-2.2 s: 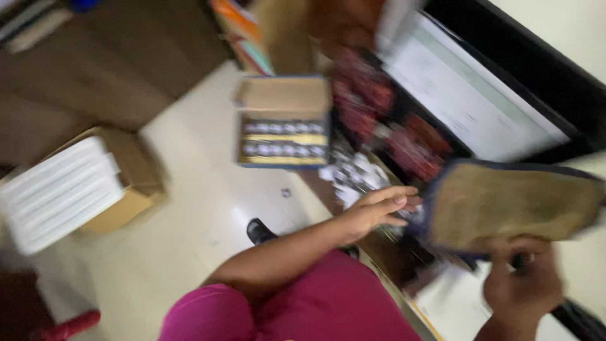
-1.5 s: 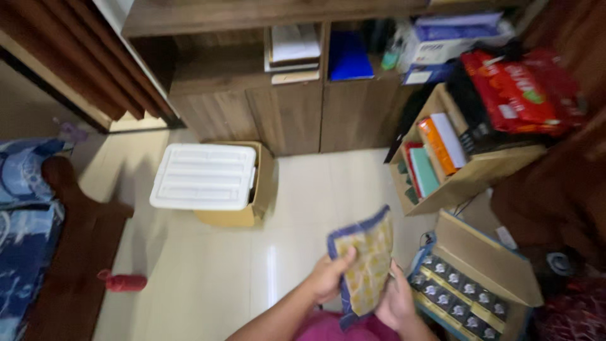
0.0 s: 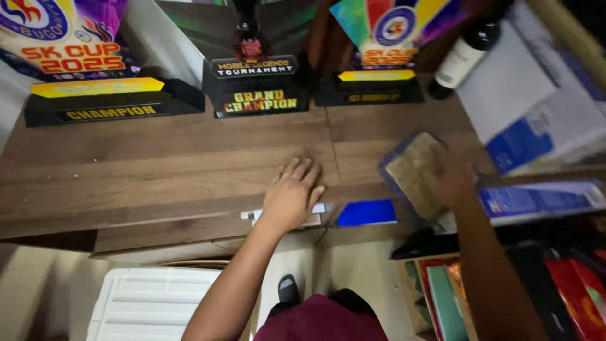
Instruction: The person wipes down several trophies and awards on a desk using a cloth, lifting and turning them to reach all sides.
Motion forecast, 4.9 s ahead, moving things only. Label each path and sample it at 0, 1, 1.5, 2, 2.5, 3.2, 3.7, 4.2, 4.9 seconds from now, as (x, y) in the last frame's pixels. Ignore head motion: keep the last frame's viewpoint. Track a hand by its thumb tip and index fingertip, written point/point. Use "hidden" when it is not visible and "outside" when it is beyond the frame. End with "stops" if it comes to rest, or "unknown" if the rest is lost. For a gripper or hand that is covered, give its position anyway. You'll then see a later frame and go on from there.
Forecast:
yellow cloth with blue trim: (419, 176) (378, 138) (350, 167) (428, 154) (438, 153) (439, 151) (324, 160) (70, 172) (329, 219)
left hand: (320, 187)/(315, 171) (291, 177)/(285, 157) (315, 145)/(309, 126) (354, 101)/(347, 66) (343, 100)/(339, 66) (345, 146)/(333, 126) (197, 208)/(177, 179) (71, 269)/(66, 262) (194, 198)/(191, 184)
right hand: (423, 164)/(443, 144) (354, 142)/(375, 127) (323, 164)/(346, 131) (410, 152)/(434, 125) (418, 147)/(443, 123) (416, 151)/(440, 127) (289, 161)/(322, 133) (45, 183)/(45, 162) (335, 220)/(330, 217)

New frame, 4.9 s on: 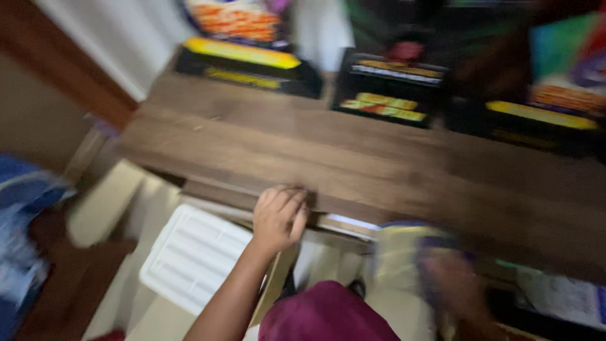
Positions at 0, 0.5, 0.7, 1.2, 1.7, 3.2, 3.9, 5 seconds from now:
yellow cloth with blue trim: (415, 260) outside (553, 227) (352, 175) (284, 251) (360, 295) (373, 176) (291, 153)
left hand: (301, 208)/(302, 193) (391, 206)/(382, 172) (382, 202)/(380, 179) (297, 181)/(298, 173) (260, 163)/(273, 158) (277, 153)/(287, 142) (185, 168)/(155, 148) (115, 166)/(111, 153)
right hand: (423, 265)/(416, 258) (575, 255)/(600, 233) (509, 236)/(537, 207) (331, 198)/(334, 166) (317, 258)/(312, 255) (380, 292)/(362, 273) (344, 192)/(356, 164) (296, 178)/(297, 169)

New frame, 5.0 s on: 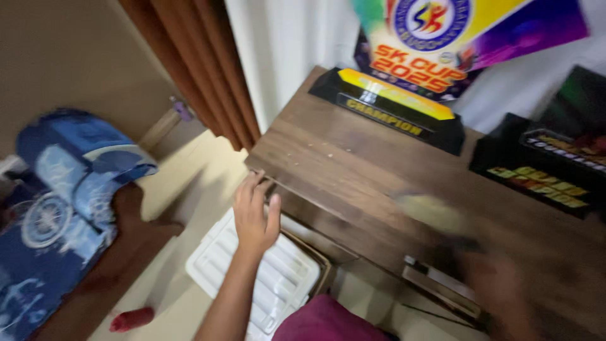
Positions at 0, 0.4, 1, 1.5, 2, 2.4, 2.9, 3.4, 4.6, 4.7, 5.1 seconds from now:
yellow cloth with blue trim: (436, 216) (595, 298) (303, 144) (339, 255) outside (451, 220) (277, 152) (470, 241) (548, 321) outside outside
left hand: (275, 197)/(270, 181) (310, 185)/(305, 163) (278, 227)/(264, 199) (329, 211)/(328, 195) (366, 194)/(353, 170) (352, 191)/(348, 168) (255, 170)/(245, 148) (370, 187)/(362, 163) (508, 242)/(499, 226) (517, 249)/(507, 234) outside
right hand: (444, 247)/(437, 233) (543, 299)/(568, 275) (277, 165)/(282, 143) (357, 262)/(352, 262) outside (411, 234)/(422, 209) (263, 172)/(254, 168) (533, 275)/(525, 272) outside/(592, 326) outside outside

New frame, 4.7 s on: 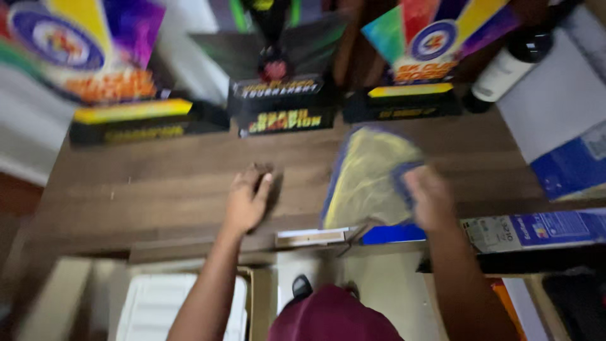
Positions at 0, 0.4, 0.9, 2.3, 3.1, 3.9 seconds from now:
yellow cloth with blue trim: (371, 178) (507, 162) (491, 158) (537, 177) (523, 184) (512, 175)
multicolored fan-shaped 1st runner-up trophy: (421, 71) (421, 71) (421, 71) (421, 71) (421, 71) (409, 63)
dark wine bottle with white label: (504, 72) (504, 72) (504, 72) (495, 67) (524, 70) (517, 86)
left hand: (270, 176)/(269, 168) (383, 92)/(363, 64) (440, 87)/(430, 91) (554, 89)/(522, 67) (559, 93)/(534, 57) (410, 80)/(380, 61)
right hand: (408, 176)/(403, 176) (518, 177)/(512, 170) (468, 186)/(478, 164) (526, 202)/(540, 178) (541, 176)/(561, 153) (464, 190)/(498, 152)

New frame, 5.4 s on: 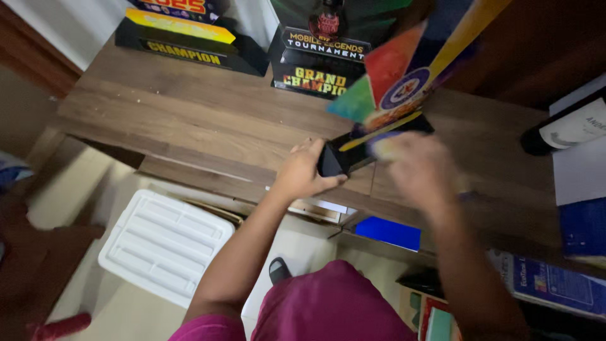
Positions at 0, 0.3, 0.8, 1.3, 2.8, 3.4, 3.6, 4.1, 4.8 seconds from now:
yellow cloth with blue trim: (398, 152) (380, 153) (363, 161) (350, 164) (429, 147) (392, 181) (364, 187) (351, 190) (313, 195)
multicolored fan-shaped 1st runner-up trophy: (390, 116) (386, 115) (382, 119) (386, 115) (361, 124) (322, 127) (315, 129) (307, 142) (308, 141)
left hand: (342, 179)/(326, 148) (338, 179)/(322, 148) (337, 178)/(323, 149) (334, 178)/(320, 149) (309, 176)/(295, 137) (286, 160)/(267, 136) (313, 194)/(287, 163) (308, 211)/(278, 180) (287, 221)/(261, 184)
right hand: (400, 167)/(393, 146) (389, 164)/(387, 144) (380, 170)/(375, 154) (362, 171)/(355, 157) (424, 146)/(441, 136) (388, 152)/(388, 151) (348, 160)/(348, 152) (336, 180)/(328, 163) (321, 186)/(309, 182)

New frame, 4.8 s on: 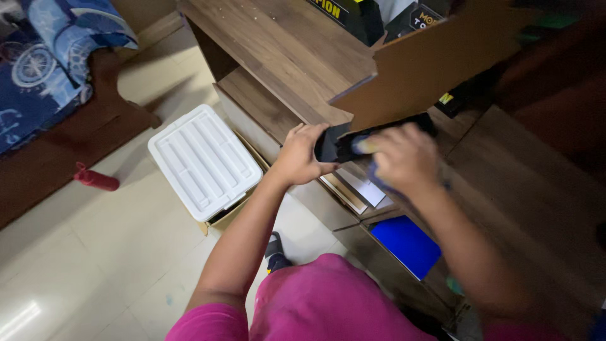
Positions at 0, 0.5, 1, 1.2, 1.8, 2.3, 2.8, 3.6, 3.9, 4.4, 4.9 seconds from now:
yellow cloth with blue trim: (371, 156) (409, 186) (350, 147) (353, 144) (385, 171) (417, 162) (437, 151) (456, 171) (453, 203) (463, 203) (482, 213)
multicolored fan-shaped 1st runner-up trophy: (393, 104) (395, 101) (393, 105) (392, 107) (393, 109) (400, 99) (390, 100) (398, 103) (412, 123) (403, 126) (410, 126)
left hand: (336, 169)/(328, 125) (334, 162)/(332, 124) (336, 157)/(332, 123) (337, 159)/(332, 127) (337, 156)/(335, 123) (340, 154)/(340, 118) (338, 158)/(339, 120) (348, 160)/(338, 129) (369, 197)/(349, 150) (382, 170)/(377, 139) (367, 158)/(365, 111)
right hand: (383, 151)/(374, 143) (355, 149)/(357, 138) (355, 152)/(354, 132) (356, 153)/(355, 131) (398, 165)/(399, 149) (380, 157)/(391, 135) (427, 149)/(425, 128) (426, 153)/(452, 133) (431, 189)/(444, 169) (460, 184)/(466, 172) (457, 195)/(471, 172)

